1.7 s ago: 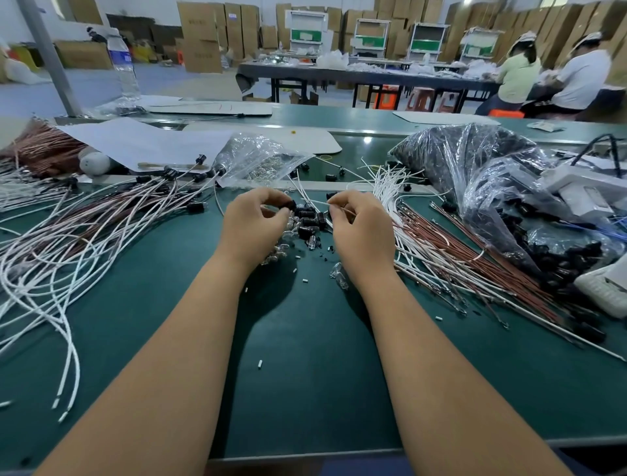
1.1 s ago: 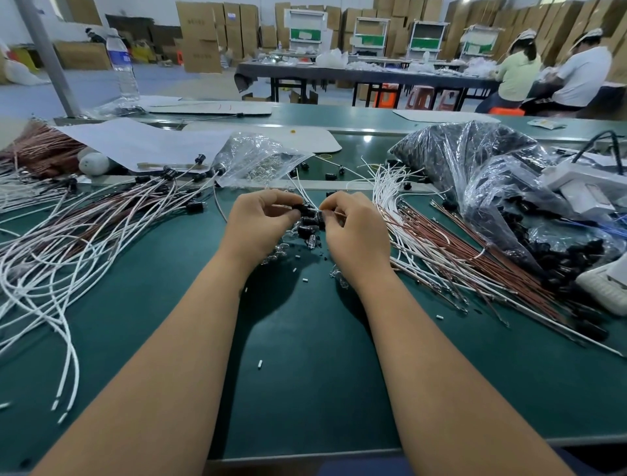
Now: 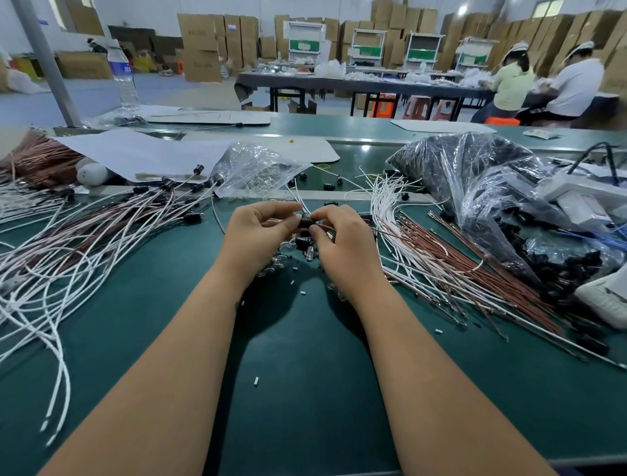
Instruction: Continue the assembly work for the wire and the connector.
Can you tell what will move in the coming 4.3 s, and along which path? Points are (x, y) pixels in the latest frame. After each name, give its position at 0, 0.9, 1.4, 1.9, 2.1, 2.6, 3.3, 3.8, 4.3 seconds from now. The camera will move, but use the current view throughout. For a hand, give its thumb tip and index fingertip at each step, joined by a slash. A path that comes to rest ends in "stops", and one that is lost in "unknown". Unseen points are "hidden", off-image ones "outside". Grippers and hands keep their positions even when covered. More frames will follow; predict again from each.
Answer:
black connector housing: (305, 223) (327, 213) (323, 222) (314, 223) (310, 220) (313, 215) (315, 218) (314, 222) (318, 224)
white wire: (460, 297) (205, 243) (198, 246) (193, 243) (195, 243) (199, 246) (195, 253) (192, 252) (197, 254)
left hand: (297, 221)/(303, 208) (272, 199)/(280, 198) (280, 215)/(287, 217) (303, 222)/(309, 219) (300, 217)/(304, 216) (301, 217)/(304, 216) (305, 222)/(307, 221) (308, 221)/(308, 224) (314, 223)/(317, 223)
right hand: (312, 227)/(310, 220) (331, 216)/(334, 212) (327, 225)/(328, 221) (319, 229)/(316, 220) (331, 221)/(326, 218) (332, 206)/(330, 209) (327, 209)/(326, 213) (319, 209)/(314, 213) (325, 214)/(322, 217)

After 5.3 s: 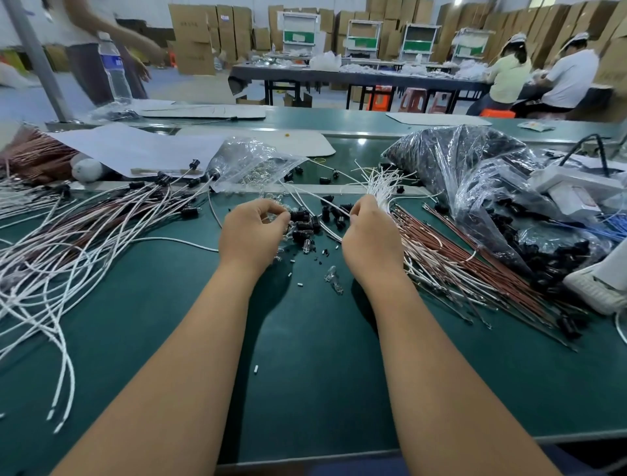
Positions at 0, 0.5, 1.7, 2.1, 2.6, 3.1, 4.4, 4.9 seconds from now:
black connector housing: (299, 215) (310, 194) (310, 201) (317, 223) (297, 207) (247, 194) (290, 195) (299, 194)
white wire: (186, 242) (195, 240) (193, 244) (196, 238) (191, 234) (172, 229) (190, 237) (187, 240)
brown wire: hidden hidden (491, 267) (493, 270) (442, 218) (445, 221) (382, 186) (374, 193)
left hand: (287, 211)/(290, 216) (300, 194)/(302, 192) (300, 205)/(300, 207) (308, 218)/(311, 218) (286, 204)/(289, 211) (235, 195)/(239, 199) (280, 197)/(280, 199) (287, 199)/(289, 199)
right hand: (367, 224)/(355, 217) (422, 218)/(411, 200) (432, 241)/(418, 241) (439, 224)/(428, 218) (372, 168)/(361, 161) (380, 183)/(375, 173) (364, 188)/(355, 188) (303, 207)/(301, 211)

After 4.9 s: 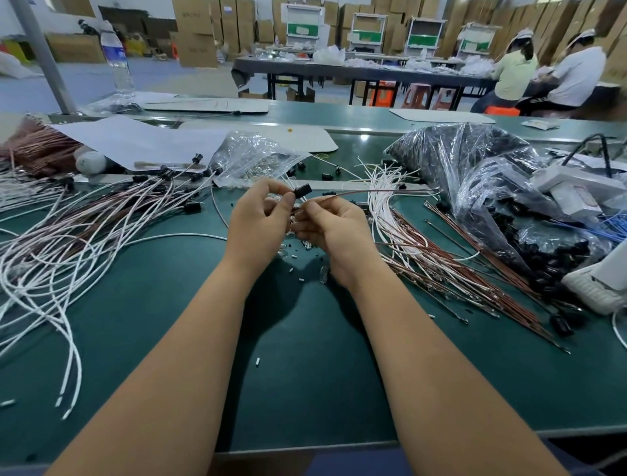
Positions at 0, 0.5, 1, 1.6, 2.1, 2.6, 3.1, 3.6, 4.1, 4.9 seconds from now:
black connector housing: (303, 190) (303, 206) (308, 204) (311, 204) (328, 198) (303, 207) stops
white wire: (191, 234) (188, 232) (191, 235) (190, 232) (178, 236) (192, 230) (198, 228) (195, 234) (193, 231) (188, 233)
brown wire: (377, 190) (395, 186) (393, 189) (385, 198) (308, 201) (224, 232) (279, 216) (277, 216) (215, 237) (209, 236)
left hand: (290, 195)/(292, 195) (293, 204)/(295, 208) (299, 204)/(299, 207) (303, 212)/(302, 210) (262, 208)/(257, 210) (295, 206)/(301, 204) (295, 209)/(298, 208) (297, 206)/(294, 217) (297, 210)/(301, 216) (299, 212)/(301, 218)
right hand: (306, 203)/(304, 207) (344, 191)/(338, 192) (336, 194)/(330, 196) (335, 185)/(311, 195) (330, 193)/(328, 199) (307, 204)/(309, 202) (329, 195)/(327, 194) (320, 203)/(319, 196) (318, 201)/(318, 200) (320, 206)/(318, 205)

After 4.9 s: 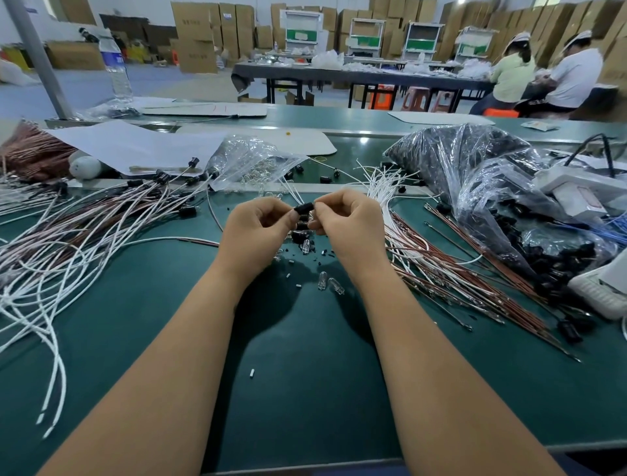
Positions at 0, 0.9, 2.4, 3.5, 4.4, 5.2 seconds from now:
black connector housing: (305, 208) (290, 207) (302, 216) (303, 224) (307, 205) (244, 183)
white wire: (181, 238) (183, 240) (183, 241) (180, 242) (184, 245) (189, 217)
brown wire: (204, 241) (191, 255) (187, 259) (185, 260) (194, 257) (193, 224)
left hand: (297, 215)/(298, 222) (282, 214)/(285, 218) (291, 220)/(296, 231) (294, 226)/(298, 229) (296, 207)/(305, 211) (232, 221)/(234, 176)
right hand: (317, 209)/(315, 208) (300, 243)/(305, 240) (322, 204)/(319, 207) (313, 218)/(313, 224) (315, 199)/(315, 199) (343, 224)/(338, 216)

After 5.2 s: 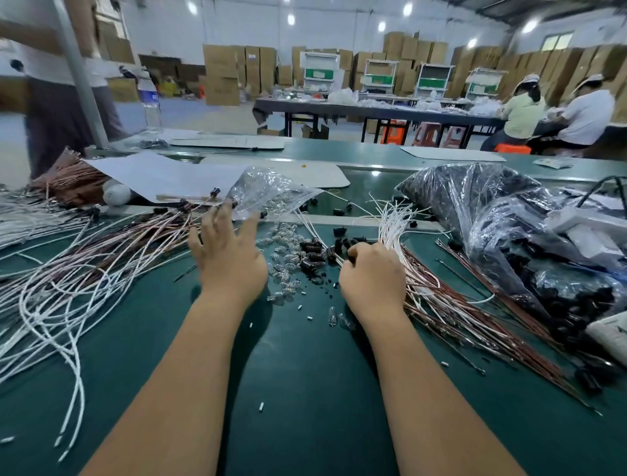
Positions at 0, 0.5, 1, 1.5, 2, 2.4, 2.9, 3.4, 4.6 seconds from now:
black connector housing: hidden hidden hidden hidden (307, 270) (305, 268) (292, 237) (291, 235) (306, 243)
white wire: (335, 253) (337, 239) (335, 199) (347, 205) (344, 236) (336, 243) (345, 244) (347, 248) (405, 296)
left hand: (248, 251)/(252, 208) (291, 252)/(301, 226) (291, 228)/(301, 233) (300, 235)/(307, 233) (296, 243)/(299, 245) (303, 268)/(316, 258) (288, 236)/(291, 227) (283, 237)/(288, 228) (299, 241)/(300, 239)
right hand: (354, 258)/(349, 250) (366, 255)/(360, 253) (359, 231)/(349, 225) (374, 239)/(358, 212) (364, 246)/(356, 242) (352, 250)/(338, 239) (336, 238)/(325, 234) (333, 243)/(323, 239) (334, 241)/(325, 240)

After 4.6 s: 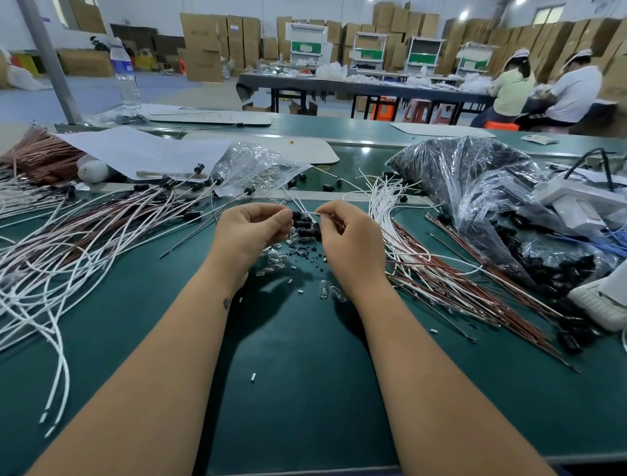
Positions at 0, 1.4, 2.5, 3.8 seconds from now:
black connector housing: (296, 216) (301, 221) (309, 233) (323, 208)
white wire: (397, 267) (391, 275) (390, 281) (191, 239)
left hand: (289, 214)/(289, 212) (294, 217)/(297, 216) (306, 243)/(305, 226) (265, 207)/(283, 197)
right hand: (325, 214)/(315, 212) (309, 222)/(307, 224) (318, 226)/(316, 207) (336, 210)/(328, 203)

